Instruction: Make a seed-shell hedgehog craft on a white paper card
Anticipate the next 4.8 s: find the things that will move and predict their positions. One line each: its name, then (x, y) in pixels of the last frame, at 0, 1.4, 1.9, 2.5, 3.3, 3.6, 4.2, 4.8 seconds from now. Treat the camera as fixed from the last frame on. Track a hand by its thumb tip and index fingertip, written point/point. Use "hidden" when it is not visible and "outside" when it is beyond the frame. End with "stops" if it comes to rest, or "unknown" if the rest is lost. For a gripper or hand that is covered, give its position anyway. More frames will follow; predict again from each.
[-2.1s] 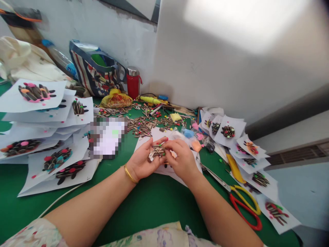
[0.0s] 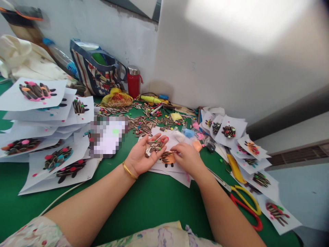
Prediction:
left hand: (149, 136)/(160, 134) (148, 135)/(159, 133) (149, 135)/(160, 133) (149, 135)/(160, 134) (155, 137)/(169, 139) (155, 137)/(169, 139) (148, 135)/(160, 133) (149, 135)/(160, 133)
right hand: (175, 151)/(170, 152) (175, 150)/(171, 150) (174, 151)/(170, 152) (174, 150)/(170, 150) (164, 145)/(160, 145) (165, 144)/(161, 144) (176, 155)/(172, 155) (171, 157)/(168, 157)

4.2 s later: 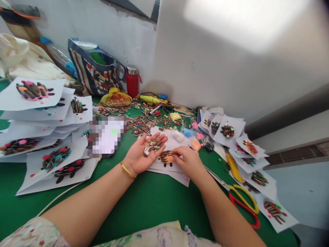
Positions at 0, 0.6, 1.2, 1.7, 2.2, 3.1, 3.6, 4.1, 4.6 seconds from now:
handful of sunflower seed shells: (152, 147) (152, 147) (153, 147) (153, 153) (157, 152) (152, 148) (153, 148) (154, 148) (151, 155)
left hand: (148, 134)/(159, 132) (148, 135)/(160, 133) (148, 135)/(160, 133) (153, 136)/(167, 138) (153, 137)/(168, 139) (149, 135)/(161, 134) (149, 135)/(162, 135) (150, 135)/(162, 135) (152, 136)/(164, 143)
right hand: (175, 155)/(171, 155) (170, 156)/(167, 157) (169, 156)/(166, 157) (161, 151)/(159, 151) (170, 145)/(165, 144) (176, 155)/(173, 155) (174, 155)/(170, 156) (174, 155)/(171, 154) (155, 151)/(153, 150)

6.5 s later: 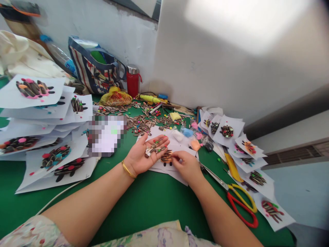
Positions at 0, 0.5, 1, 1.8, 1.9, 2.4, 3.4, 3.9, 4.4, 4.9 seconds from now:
right hand: (174, 158)/(169, 156) (172, 158)/(168, 157) (171, 158)/(167, 159) (172, 155)/(168, 156) (172, 155)/(167, 156) (171, 155)/(164, 157) (157, 152)/(154, 151) (165, 145)/(162, 145) (175, 159)/(171, 159) (173, 161)/(168, 160)

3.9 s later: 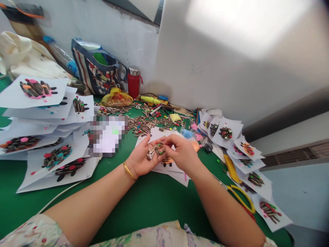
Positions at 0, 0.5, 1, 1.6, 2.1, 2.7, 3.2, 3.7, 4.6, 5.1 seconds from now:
left hand: (152, 135)/(166, 138) (149, 135)/(163, 136) (150, 135)/(163, 136) (150, 135)/(163, 136) (149, 135)/(163, 136) (149, 135)/(163, 136) (150, 135)/(163, 136) (149, 135)/(163, 136) (153, 136)/(164, 140) (153, 138)/(155, 142)
right hand: (166, 146)/(163, 146) (175, 160)/(171, 160) (173, 161)/(169, 161) (173, 161)/(170, 158) (170, 166)/(167, 163) (170, 161)/(168, 162) (169, 163)/(165, 161) (167, 162)/(163, 161) (152, 153)/(151, 152) (160, 146)/(155, 146)

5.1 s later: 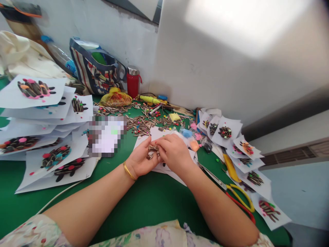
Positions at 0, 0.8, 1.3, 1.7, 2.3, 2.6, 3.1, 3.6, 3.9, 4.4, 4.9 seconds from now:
single sunflower seed shell: hidden hidden hidden hidden hidden hidden hidden hidden hidden (160, 140) (174, 140)
left hand: (153, 138)/(154, 142) (149, 135)/(160, 134) (149, 135)/(161, 135) (149, 135)/(161, 136) (150, 136)/(162, 136) (150, 136)/(165, 137) (151, 136)/(162, 138) (153, 137)/(168, 138) (153, 137)/(163, 139) (156, 139)/(161, 139) (158, 140)/(159, 137)
right hand: (160, 146)/(155, 145) (178, 150)/(173, 149) (175, 158)/(172, 157) (173, 157)/(170, 158) (169, 157)/(167, 158) (151, 155)/(151, 156) (156, 151)/(154, 151) (150, 154)/(149, 153) (155, 148)/(151, 148) (164, 141)/(160, 143) (178, 139)/(176, 140)

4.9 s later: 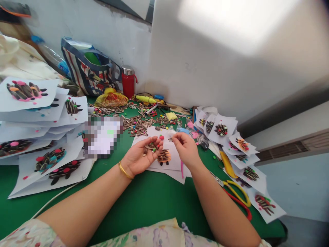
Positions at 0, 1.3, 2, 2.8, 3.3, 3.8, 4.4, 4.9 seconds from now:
single sunflower seed shell: (170, 139) (180, 145) (169, 155) (173, 150) (172, 151) (169, 150) (168, 150) hidden
left hand: (154, 140)/(155, 137) (147, 133)/(149, 127) (168, 153)/(171, 152) (139, 143)/(140, 146) (146, 142)/(149, 141) (150, 148)/(153, 147) stops
right hand: (174, 138)/(173, 139) (185, 146)/(182, 147) (173, 157)/(170, 157) (178, 151)/(173, 150) (177, 151)/(173, 151) (173, 150)/(170, 151) (172, 152)/(169, 153) (177, 149)/(173, 150)

